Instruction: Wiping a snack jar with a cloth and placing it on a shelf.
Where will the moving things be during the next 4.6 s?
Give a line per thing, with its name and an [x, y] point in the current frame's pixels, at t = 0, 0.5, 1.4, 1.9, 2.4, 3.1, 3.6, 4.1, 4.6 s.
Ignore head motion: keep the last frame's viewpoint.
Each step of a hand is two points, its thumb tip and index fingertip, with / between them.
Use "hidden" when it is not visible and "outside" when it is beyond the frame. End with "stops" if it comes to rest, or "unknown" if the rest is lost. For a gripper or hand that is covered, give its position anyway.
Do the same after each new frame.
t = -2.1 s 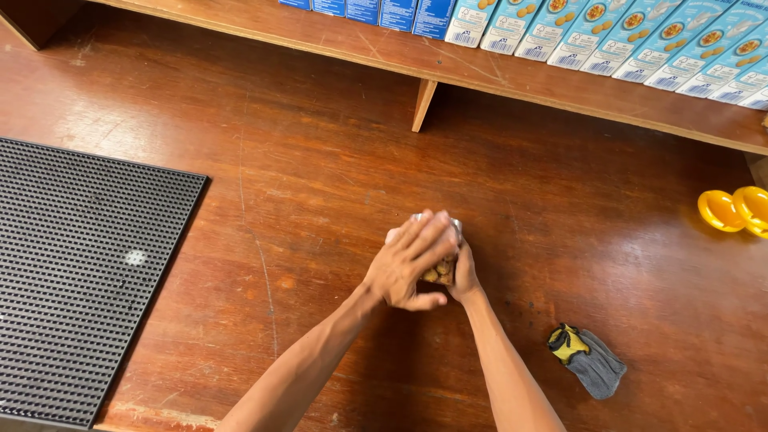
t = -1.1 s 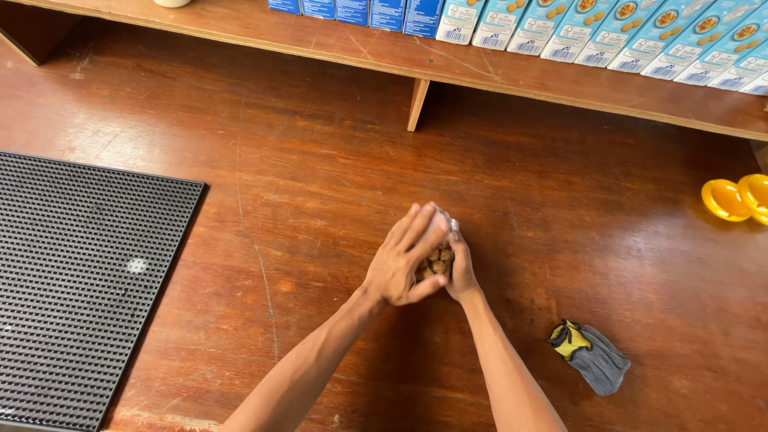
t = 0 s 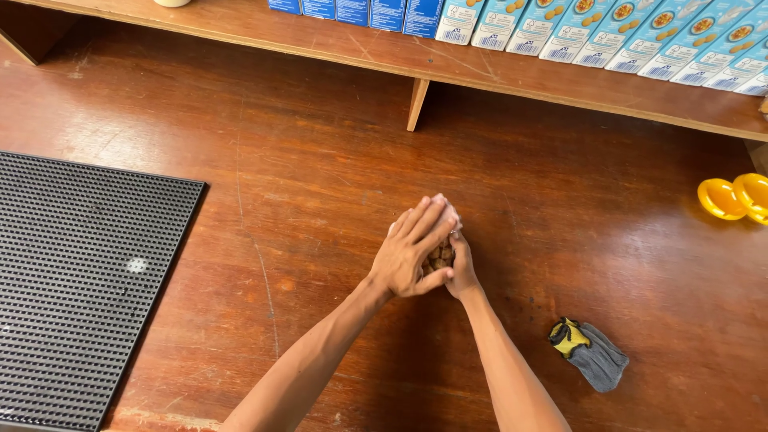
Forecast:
pink cloth: [439, 216] [426, 231] [441, 240] [445, 235] [446, 239] [437, 233] stops
left hand: [454, 275]/[455, 218] [445, 290]/[452, 238] [462, 307]/[469, 256] [459, 303]/[468, 250] [453, 308]/[465, 252] [448, 296]/[454, 243] [452, 300]/[461, 253] [458, 301]/[463, 249] [460, 305]/[463, 243]
right hand: [451, 230]/[431, 219] [440, 233]/[416, 217] [441, 233]/[433, 203] [453, 226]/[435, 207] [451, 223]/[429, 209] [450, 235]/[428, 221] [456, 232]/[437, 216] [450, 230]/[432, 209] [445, 230]/[426, 220]

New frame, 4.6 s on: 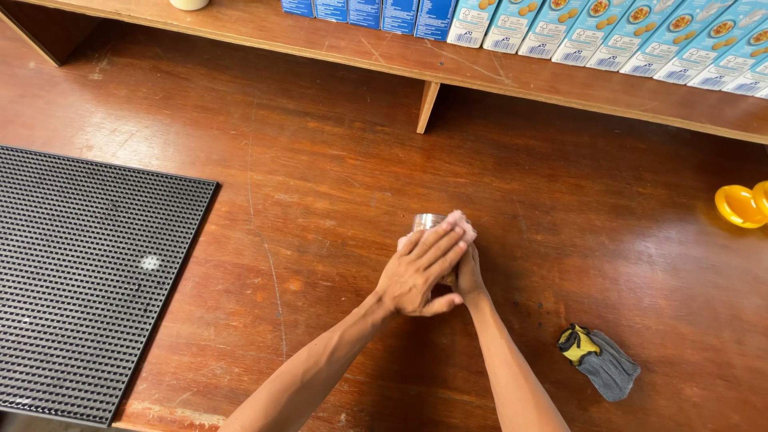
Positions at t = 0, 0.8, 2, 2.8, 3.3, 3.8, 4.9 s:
pink cloth: [449, 230] [447, 206] [460, 220] [455, 204] [449, 205] [454, 208] [463, 223]
left hand: [466, 304]/[469, 242] [462, 271]/[451, 210] [464, 296]/[471, 229] [463, 278]/[463, 212] [460, 275]/[457, 212] [464, 281]/[462, 214] [461, 308]/[471, 241]
right hand: [452, 228]/[432, 218] [461, 230]/[445, 217] [463, 219]/[445, 200] [464, 230]/[447, 216] [461, 231]/[445, 214] stops

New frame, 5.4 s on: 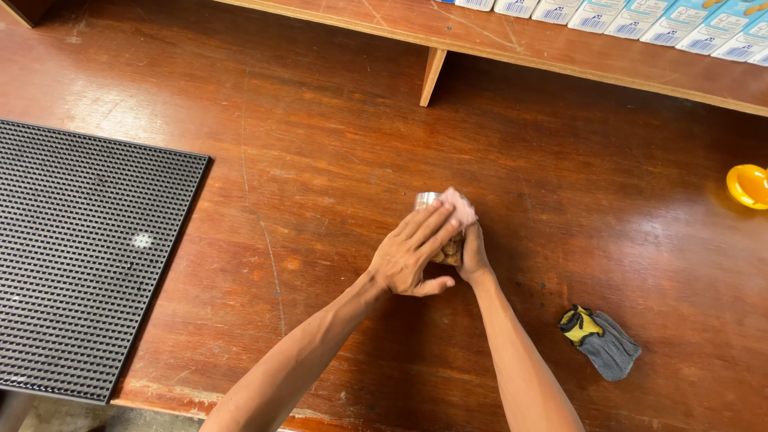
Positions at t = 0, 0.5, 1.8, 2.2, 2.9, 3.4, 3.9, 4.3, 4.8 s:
pink cloth: [455, 208] [457, 219] [419, 195] [438, 210] [439, 220] [424, 244] [442, 213] stops
left hand: [456, 285]/[459, 221] [461, 273]/[463, 228] [441, 231]/[414, 186] [455, 262]/[443, 206] [460, 283]/[460, 225] [449, 309]/[473, 259] [450, 291]/[464, 224] [457, 275]/[452, 210] [459, 277]/[460, 217]
right hand: [460, 212]/[437, 198] [465, 211]/[444, 201] [471, 215]/[455, 192] [469, 214]/[452, 195] [471, 215]/[451, 195] [468, 212]/[449, 198] [474, 205]/[445, 192] [478, 210]/[451, 193] [467, 213]/[447, 193]

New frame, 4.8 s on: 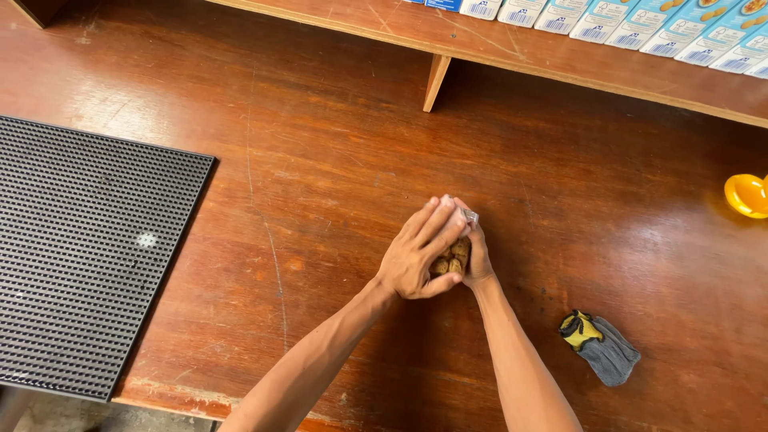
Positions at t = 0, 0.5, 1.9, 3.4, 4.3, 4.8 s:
clear snack jar: [452, 245] [454, 240] [473, 229] [459, 238] [459, 241] [456, 248]
pink cloth: [446, 216] [443, 228] [470, 222] [446, 225] [444, 223] [435, 213]
left hand: [463, 279]/[464, 220] [472, 290]/[473, 232] [486, 286]/[480, 216] [462, 291]/[457, 223] [456, 287]/[453, 220] [453, 279]/[439, 205]
right hand: [470, 216]/[450, 196] [468, 215]/[451, 195] [484, 215]/[472, 207] [471, 218]/[460, 210] [483, 225]/[456, 216] [474, 230]/[446, 221]

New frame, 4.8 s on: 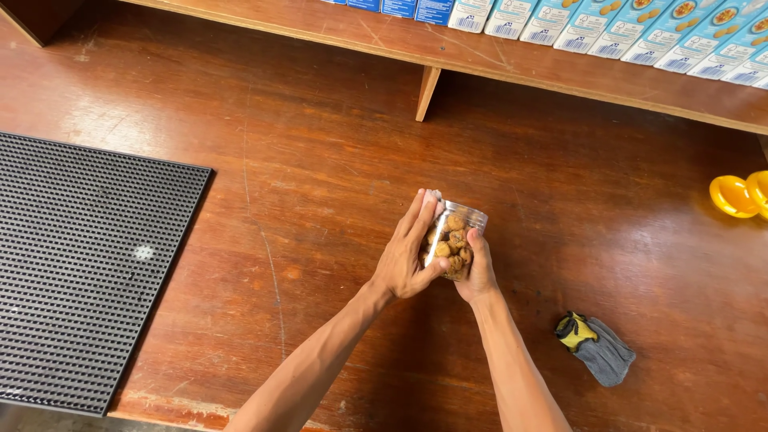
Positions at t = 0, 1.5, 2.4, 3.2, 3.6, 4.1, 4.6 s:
pink cloth: [433, 204] [438, 218] [440, 213] [442, 239] [439, 227] [443, 228] [448, 229]
left hand: [452, 266]/[437, 197] [456, 280]/[451, 216] [454, 267]/[451, 212] [449, 294]/[460, 243] [454, 274]/[457, 225] [456, 269]/[455, 226] [457, 276]/[460, 228]
right hand: [471, 222]/[443, 215] [469, 223]/[453, 222] [464, 229]/[452, 221] [484, 222]/[454, 212] [478, 227]/[452, 222] [470, 227]/[463, 223] [456, 237]/[475, 211]

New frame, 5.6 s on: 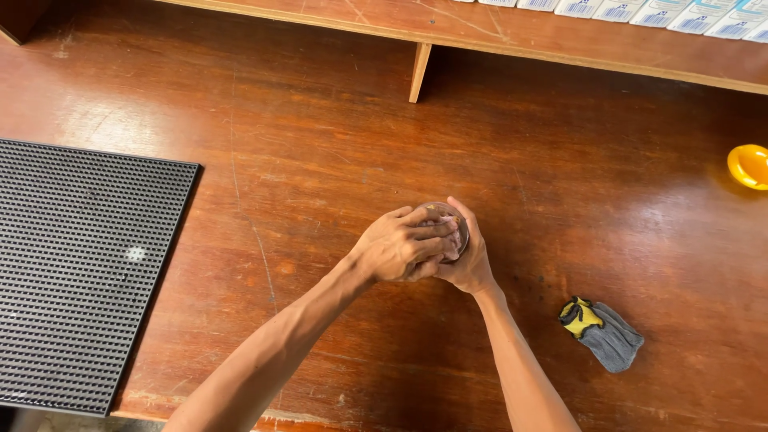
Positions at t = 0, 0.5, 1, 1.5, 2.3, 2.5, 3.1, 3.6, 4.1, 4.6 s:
pink cloth: [449, 238] [444, 232] [438, 226] [445, 227] [440, 223] [437, 227] [449, 226] [444, 226] [448, 208] [461, 224]
left hand: [446, 255]/[453, 250] [442, 251]/[447, 247] [437, 241]/[439, 239] [441, 241]/[448, 240] [438, 242]/[445, 241] [435, 241]/[437, 239] [444, 246]/[452, 243] [437, 245]/[450, 240] [443, 233]/[453, 226] [452, 251]/[468, 248]
right hand: [417, 264]/[446, 199] [422, 257]/[444, 201] [408, 270]/[442, 202] [410, 272]/[447, 200] [409, 268]/[444, 201] [410, 268]/[443, 202] [407, 266]/[440, 202] [410, 267]/[441, 198] [407, 270]/[443, 204] [441, 239]/[440, 206]

